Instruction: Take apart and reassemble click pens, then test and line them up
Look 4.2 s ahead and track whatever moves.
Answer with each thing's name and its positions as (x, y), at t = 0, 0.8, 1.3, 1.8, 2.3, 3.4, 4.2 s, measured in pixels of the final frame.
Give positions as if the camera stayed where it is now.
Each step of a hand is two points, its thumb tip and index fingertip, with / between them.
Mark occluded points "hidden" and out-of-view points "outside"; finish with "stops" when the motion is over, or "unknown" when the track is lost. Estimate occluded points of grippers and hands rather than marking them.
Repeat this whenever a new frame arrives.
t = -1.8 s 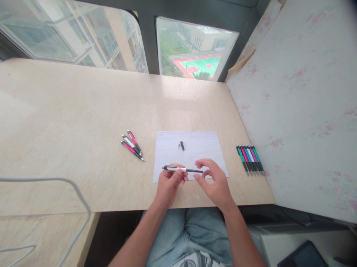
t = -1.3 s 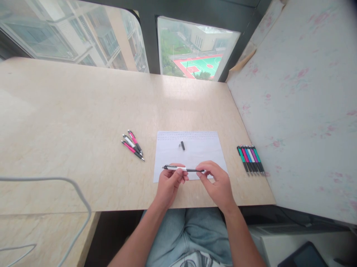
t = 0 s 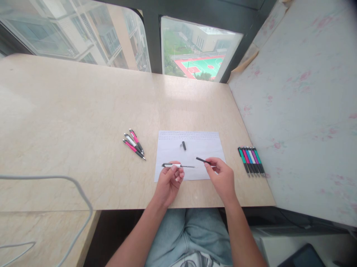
white pen barrel with clip: (172, 165) (172, 165) (174, 166) (178, 168) (177, 168) (173, 167) (179, 169)
black pen tube: (202, 160) (187, 147) stops
thin ink refill: (188, 167) (190, 167) (192, 168) (195, 168) (195, 169) (192, 166) (197, 170)
left hand: (177, 167)/(178, 165) (177, 166)/(180, 164) (181, 167)/(183, 166) (186, 169)/(187, 168) (186, 168)/(186, 166) (181, 167)/(182, 165) (187, 169)/(188, 168)
right hand: (207, 164)/(206, 162) (191, 149)/(191, 150) (200, 167)/(197, 167) (200, 170)/(198, 170) (201, 171)/(198, 171) (193, 148)/(190, 146) (202, 171)/(198, 173)

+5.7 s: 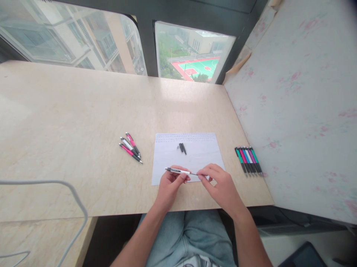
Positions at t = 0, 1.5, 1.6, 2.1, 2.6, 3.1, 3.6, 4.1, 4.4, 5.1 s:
thin ink refill: (197, 174) (201, 164) (200, 162) (190, 151) (190, 151) (187, 153) stops
tiny white plastic pen part: hidden (188, 160) (188, 160) (188, 160) (188, 160) (188, 160) (188, 160) (188, 160) (189, 147) hidden
left hand: (186, 174)/(187, 173) (180, 169)/(179, 168) (180, 169)/(180, 168) (180, 170)/(180, 168) (180, 170)/(181, 168) (180, 170)/(180, 168) (180, 170)/(180, 168) (180, 170)/(181, 168) (180, 170)/(180, 168) (183, 173)/(182, 170)
right hand: (201, 176)/(197, 177) (207, 172)/(204, 171) (205, 169)/(202, 168) (192, 159)/(191, 157) (194, 162)/(190, 162) (192, 154)/(189, 155) (192, 148)/(189, 148) (196, 147)/(193, 146) (193, 148)/(190, 148) (190, 170)/(186, 171)

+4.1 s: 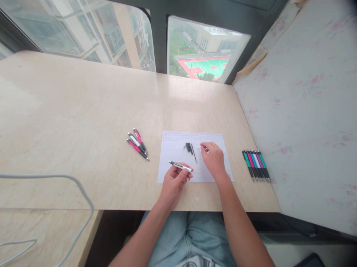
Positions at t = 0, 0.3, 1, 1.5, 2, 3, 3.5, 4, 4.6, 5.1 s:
white pen barrel with clip: (181, 166) (180, 166) (181, 169) (186, 170) (188, 170) (202, 151) (199, 148) stops
left hand: (187, 170)/(187, 168) (187, 170)/(187, 168) (189, 173)/(188, 169) (192, 174)/(191, 172) (193, 175)/(192, 170) (191, 176)/(193, 173) (191, 176)/(192, 174) (196, 177)/(197, 183) (192, 174)/(194, 177) (190, 173)/(193, 173)
right hand: (203, 148)/(199, 146) (199, 148)/(196, 148) (196, 170)/(192, 171) (198, 172)/(193, 172) (197, 175)/(192, 177) (206, 157)/(204, 158) (205, 155)/(203, 157) (199, 175)/(197, 180) (205, 169)/(201, 171) (203, 151)/(203, 153)

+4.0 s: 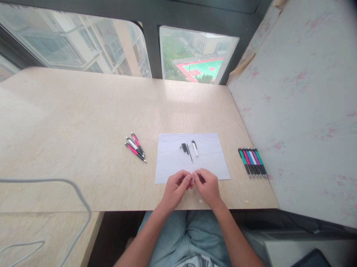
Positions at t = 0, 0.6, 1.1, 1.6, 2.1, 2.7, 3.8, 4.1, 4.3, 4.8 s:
white pen barrel with clip: (195, 148) (195, 148) (196, 146) (183, 169) (173, 167) (174, 167) (175, 170) stops
left hand: (191, 176)/(193, 182) (187, 173)/(189, 176) (185, 172)/(188, 172) (187, 173)/(188, 171) (179, 168)/(180, 167) (180, 169)/(182, 166) (181, 171)/(182, 169) stops
right hand: (195, 174)/(194, 180) (200, 168)/(197, 170) (199, 151)/(199, 153) (190, 174)/(187, 173) (197, 151)/(193, 148) (193, 146)/(190, 146) (195, 173)/(194, 172) (194, 172)/(192, 171) (193, 173)/(193, 172) (192, 175)/(188, 175)

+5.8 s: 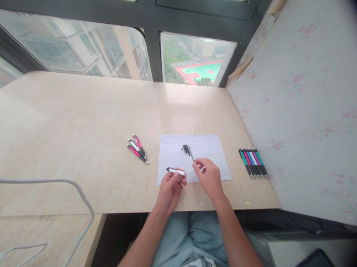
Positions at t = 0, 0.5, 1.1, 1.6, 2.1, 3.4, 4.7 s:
thin ink refill: (191, 154) (195, 150) (197, 152) (199, 167) (197, 176) (192, 173) (195, 173)
right hand: (195, 165)/(193, 164) (202, 156)/(199, 156) (204, 156)/(202, 158) (206, 172)/(204, 172) (208, 178)/(206, 180) (192, 154)/(189, 150) (208, 175)/(207, 172)

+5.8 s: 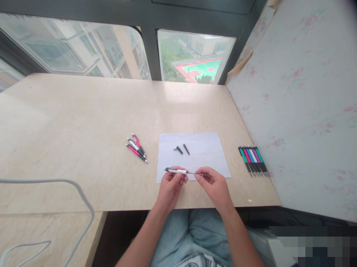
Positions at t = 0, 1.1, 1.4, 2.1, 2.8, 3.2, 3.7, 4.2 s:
black pen tube: (186, 149) (200, 165) (212, 176) (197, 173) stops
right hand: (196, 176)/(196, 175) (206, 167)/(205, 167) (218, 178)/(217, 176) (203, 176)/(201, 175) (203, 173)/(202, 182) (201, 176)/(199, 173) (200, 175)/(198, 174) (200, 174)/(200, 181)

